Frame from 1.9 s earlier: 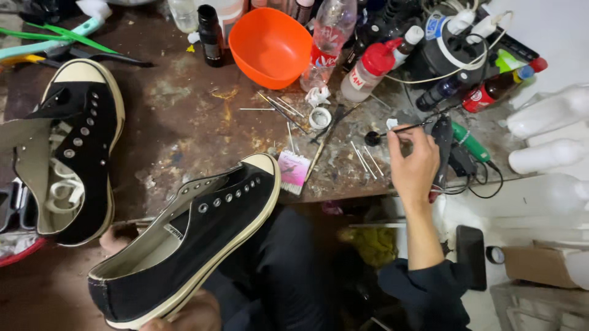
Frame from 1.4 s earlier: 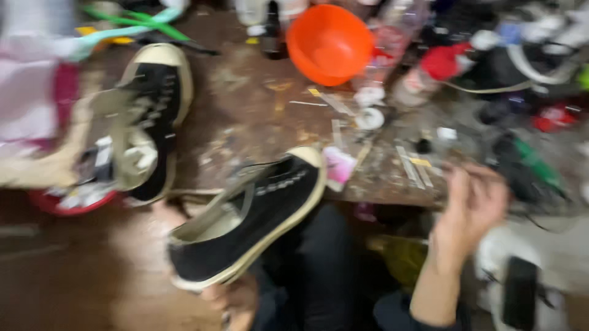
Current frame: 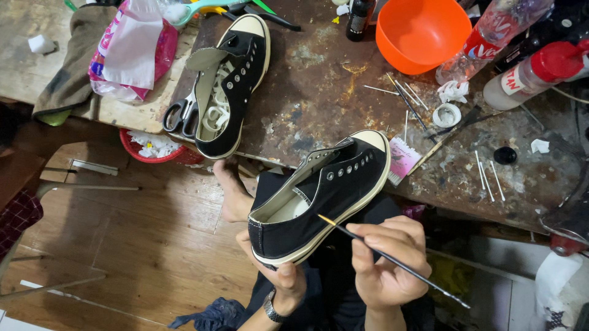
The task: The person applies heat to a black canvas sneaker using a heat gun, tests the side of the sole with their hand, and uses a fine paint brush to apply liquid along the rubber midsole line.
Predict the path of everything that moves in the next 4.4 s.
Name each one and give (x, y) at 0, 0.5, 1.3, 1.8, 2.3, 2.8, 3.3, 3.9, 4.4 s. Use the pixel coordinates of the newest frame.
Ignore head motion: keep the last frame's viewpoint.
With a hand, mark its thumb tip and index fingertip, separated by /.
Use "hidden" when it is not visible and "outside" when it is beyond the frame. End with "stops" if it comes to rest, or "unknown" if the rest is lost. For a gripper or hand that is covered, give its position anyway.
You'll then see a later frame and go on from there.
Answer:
fine black-handled paintbrush: (391, 259) (393, 258) (390, 261) (389, 255) (390, 254) (391, 252) (396, 241) (392, 248) (403, 243)
right hand: (359, 240)/(374, 240) (358, 239)/(373, 241) (360, 239)/(374, 240) (360, 233)/(372, 235) (362, 230)/(373, 236) (362, 230)/(376, 233) (366, 225)/(379, 226) (358, 230)/(372, 236) (369, 227)/(384, 232)

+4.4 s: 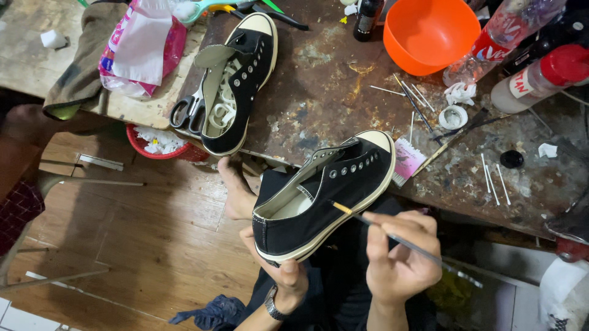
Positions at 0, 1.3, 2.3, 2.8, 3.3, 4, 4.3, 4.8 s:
fine black-handled paintbrush: (405, 243) (403, 231) (397, 225) (391, 248) (399, 243) (392, 248) (380, 257) (409, 223)
right hand: (371, 225)/(386, 231) (373, 215)/(386, 218) (367, 213)/(380, 216) (361, 228)/(375, 233) (369, 221)/(379, 229) (361, 229)/(370, 234) (347, 242)/(362, 246) (384, 214)/(393, 215)

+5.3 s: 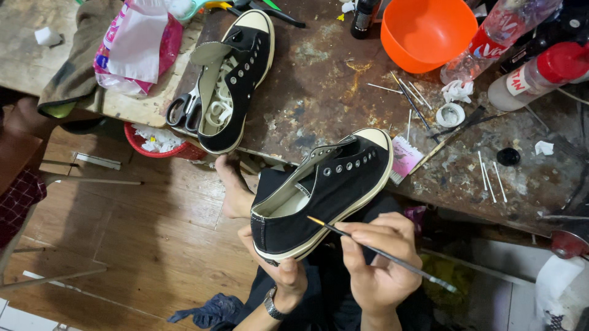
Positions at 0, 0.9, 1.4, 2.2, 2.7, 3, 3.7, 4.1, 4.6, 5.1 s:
black canvas sneaker, empty inside: (320, 194) (281, 188) (291, 189) (271, 154) (298, 169) (296, 167) (321, 167) (322, 166) (332, 162) (338, 160)
fine black-handled paintbrush: (381, 254) hidden hidden (403, 118) (373, 121) stops
pale wooden-handled paintbrush: (444, 143) (444, 143) (444, 143) (443, 142) (443, 142) (449, 149) (415, 212) (407, 204) (435, 213) (405, 221)
left hand: (289, 256)/(267, 231) (179, 194)/(191, 170) (183, 171)/(191, 173) (239, 203)/(227, 192) (296, 240)/(256, 216) (289, 239)/(248, 215) (326, 236)/(281, 200) (328, 237)/(282, 201) (288, 249)/(306, 194) (289, 196)/(320, 196)

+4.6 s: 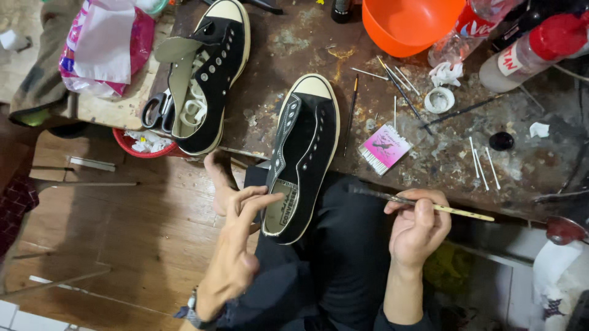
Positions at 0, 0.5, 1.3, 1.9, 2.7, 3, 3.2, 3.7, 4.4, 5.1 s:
black canvas sneaker, empty inside: (301, 161) (312, 157) (318, 153) (316, 153) (317, 152) (316, 152) (316, 153) (314, 155) (314, 155) (298, 162)
pale wooden-handled paintbrush: (421, 203) (403, 212) (398, 205) (394, 204) (392, 200) (391, 198) (392, 203) (388, 204) (428, 205) (432, 139)
left hand: (249, 259)/(279, 195) (256, 200)/(297, 195) (250, 187)/(303, 196) (248, 189)/(302, 196) (250, 191)/(303, 196) (251, 192)/(303, 195) (252, 192)/(304, 196) (233, 198)/(293, 186) (276, 260)/(262, 187) (309, 227)/(260, 182)
right hand: (423, 200)/(407, 200) (386, 203)/(370, 200) (377, 198)/(359, 206) (376, 196)/(357, 202) (378, 192)/(359, 194) (378, 190)/(357, 191) (377, 192)/(359, 197) (376, 192)/(356, 199) (414, 187)/(400, 179) (485, 155)/(502, 111)

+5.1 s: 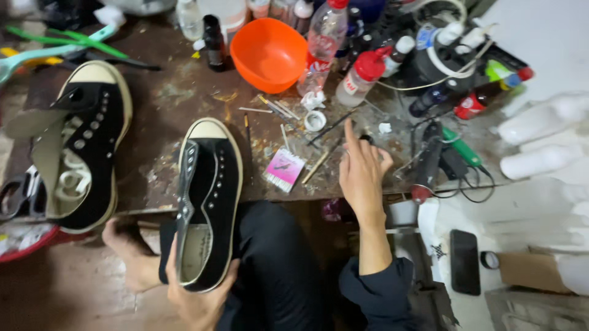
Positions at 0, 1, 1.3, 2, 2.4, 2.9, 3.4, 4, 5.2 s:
black canvas sneaker, empty inside: (208, 204) (189, 179) (210, 174) (219, 179) (220, 179) (223, 180) (199, 177) stops
black heat gun with red nozzle: (428, 156) (467, 165) (444, 174) (325, 221) (353, 225) (363, 224) (336, 226) (297, 244) (269, 262)
left hand: (236, 263)/(172, 236) (198, 227)/(167, 216) (218, 227)/(186, 213) (235, 237)/(188, 219) (232, 248)/(187, 219) (229, 253)/(190, 217) (181, 229)/(147, 209) (175, 233)/(144, 208) (171, 236)/(140, 207)
right hand: (353, 156)/(351, 123) (477, 132)/(481, 142) unknown

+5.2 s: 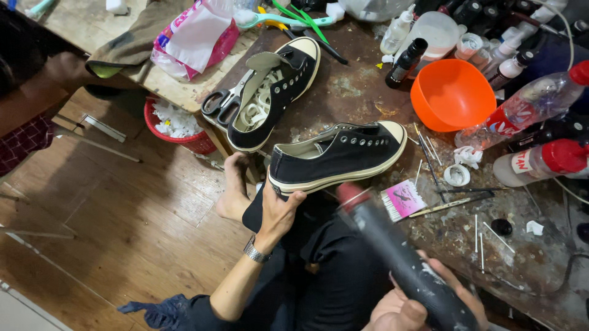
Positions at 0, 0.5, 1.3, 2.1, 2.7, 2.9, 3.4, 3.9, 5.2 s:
black heat gun with red nozzle: (410, 267) (416, 260) (400, 268) (400, 262) (445, 277) (462, 284) (465, 273) (521, 242) (496, 247)
left hand: (303, 192)/(286, 156) (303, 192)/(285, 154) (303, 192)/(285, 155) (304, 192)/(286, 158) (299, 198)/(282, 161) (301, 198)/(286, 160) (284, 178)/(280, 162) (279, 178)/(278, 162) (260, 193)/(258, 155)
right hand: (420, 271)/(434, 291) (423, 302)/(456, 285) (415, 303)/(442, 277) (409, 298)/(428, 276) (460, 304)/(478, 283) (482, 312)/(499, 291) (475, 293)/(503, 291) (512, 239)/(552, 239) (497, 250)/(538, 250)

